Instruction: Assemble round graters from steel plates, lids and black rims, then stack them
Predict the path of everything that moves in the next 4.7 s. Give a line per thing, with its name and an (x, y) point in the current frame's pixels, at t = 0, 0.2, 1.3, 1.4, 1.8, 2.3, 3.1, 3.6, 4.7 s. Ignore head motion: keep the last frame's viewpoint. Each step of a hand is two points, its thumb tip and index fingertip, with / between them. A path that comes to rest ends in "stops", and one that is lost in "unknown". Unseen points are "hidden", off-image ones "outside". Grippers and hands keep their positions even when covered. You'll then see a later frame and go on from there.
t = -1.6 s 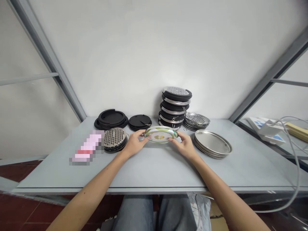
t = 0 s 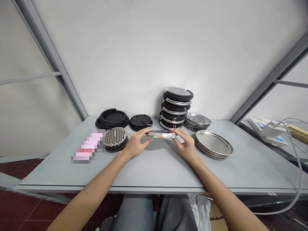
steel plate with perforated lid: (161, 133) (162, 135) (160, 137) (159, 138) (156, 141) (159, 143) (165, 143) (171, 143) (171, 143)
black plastic rim: (113, 116) (113, 116) (113, 116) (113, 116) (113, 116) (113, 116) (113, 116) (113, 117) (98, 114)
left hand: (151, 139)/(153, 129) (151, 140)/(154, 130) (153, 146)/(155, 134) (155, 150)/(154, 132) (155, 156)/(151, 131) (158, 159)/(154, 135) (155, 148)/(156, 138) (106, 122)/(109, 116) (98, 119)/(98, 117)
right hand: (174, 137)/(171, 131) (173, 139)/(169, 134) (168, 143)/(165, 135) (166, 146)/(163, 139) (163, 154)/(157, 150) (162, 146)/(159, 137) (165, 144)/(162, 137) (170, 139)/(167, 141) (172, 139)/(169, 140)

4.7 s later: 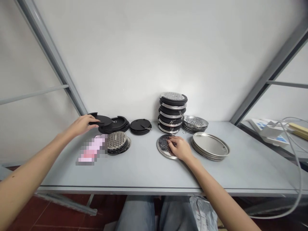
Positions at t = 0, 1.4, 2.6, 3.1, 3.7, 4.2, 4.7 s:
steel plate with perforated lid: (169, 146) (171, 143) (155, 142) stops
black plastic rim: (100, 120) (145, 146) (146, 149) (150, 147) (152, 147) stops
left hand: (99, 125)/(100, 122) (144, 162)/(148, 152) (149, 161)/(150, 141) (150, 162)/(148, 140) (150, 161)/(151, 138) (151, 161)/(151, 135) (150, 158)/(148, 133)
right hand: (169, 141)/(167, 143) (167, 154)/(163, 142) (162, 150)/(157, 142) (164, 146)/(163, 136) (162, 154)/(162, 135) stops

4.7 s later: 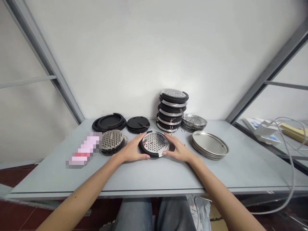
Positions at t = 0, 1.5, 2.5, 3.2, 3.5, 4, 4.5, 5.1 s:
left hand: (149, 158)/(147, 132) (150, 160)/(148, 137) (150, 152)/(148, 135) (150, 160)/(148, 137) stops
right hand: (163, 153)/(163, 134) (164, 152)/(164, 132) (168, 143)/(165, 133) (172, 140)/(169, 137) (167, 144)/(163, 136) (161, 158)/(159, 138) stops

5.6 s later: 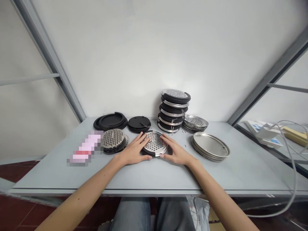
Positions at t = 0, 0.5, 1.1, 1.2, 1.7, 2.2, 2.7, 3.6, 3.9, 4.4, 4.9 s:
steel plate with perforated lid: (155, 143) (155, 141) (155, 142) (155, 142) (155, 142) (155, 143) (155, 142) (155, 140) (156, 141) (159, 135) (158, 134)
black plastic rim: (153, 144) (153, 143) (153, 143) (153, 143) (153, 144) (153, 144) (153, 143) (153, 142) (153, 143) (156, 138) (154, 138)

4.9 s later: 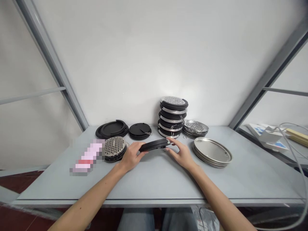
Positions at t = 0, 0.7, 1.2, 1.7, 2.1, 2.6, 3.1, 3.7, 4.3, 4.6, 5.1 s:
steel plate with perforated lid: (158, 141) (155, 144) (155, 141) (168, 114) (178, 93) (172, 97) (173, 97) stops
black plastic rim: (155, 145) (154, 148) (153, 145) (166, 117) (177, 94) (172, 98) stops
left hand: (146, 151)/(147, 145) (147, 153)/(151, 147) (141, 145)/(142, 138) (143, 147)/(145, 136) (141, 148)/(147, 145) (140, 149)/(146, 147) (140, 148)/(146, 147) (141, 147)/(146, 149) (148, 153)/(150, 146) (149, 156)/(150, 147) (150, 158)/(151, 151)
right hand: (167, 149)/(166, 138) (168, 150)/(164, 141) (166, 150)/(162, 142) unknown

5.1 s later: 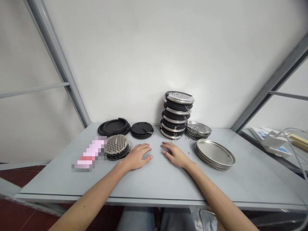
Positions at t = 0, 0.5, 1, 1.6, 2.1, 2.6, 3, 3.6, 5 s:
plain steel plate: (215, 152) (215, 152) (215, 152) (215, 152) (216, 153) (180, 144) (156, 149) (159, 150) (160, 152)
perforated metal disc: (117, 144) (117, 144) (117, 144) (117, 144) (117, 144) (117, 144) (117, 144) (117, 144) (139, 138)
left hand: (152, 157)/(153, 150) (152, 157)/(152, 150) (151, 157)/(152, 149) (151, 156)/(152, 149) (150, 157)/(152, 149) (149, 151)/(151, 145) (148, 148)/(150, 141) (152, 158)/(153, 149) (145, 145)/(140, 128)
right hand: (163, 152)/(160, 146) (163, 152)/(160, 146) (163, 152)/(160, 146) (173, 147)/(170, 143) (204, 151)/(199, 145) (195, 147)/(188, 140) (161, 160)/(153, 157) (166, 150)/(163, 148) (166, 151)/(162, 145)

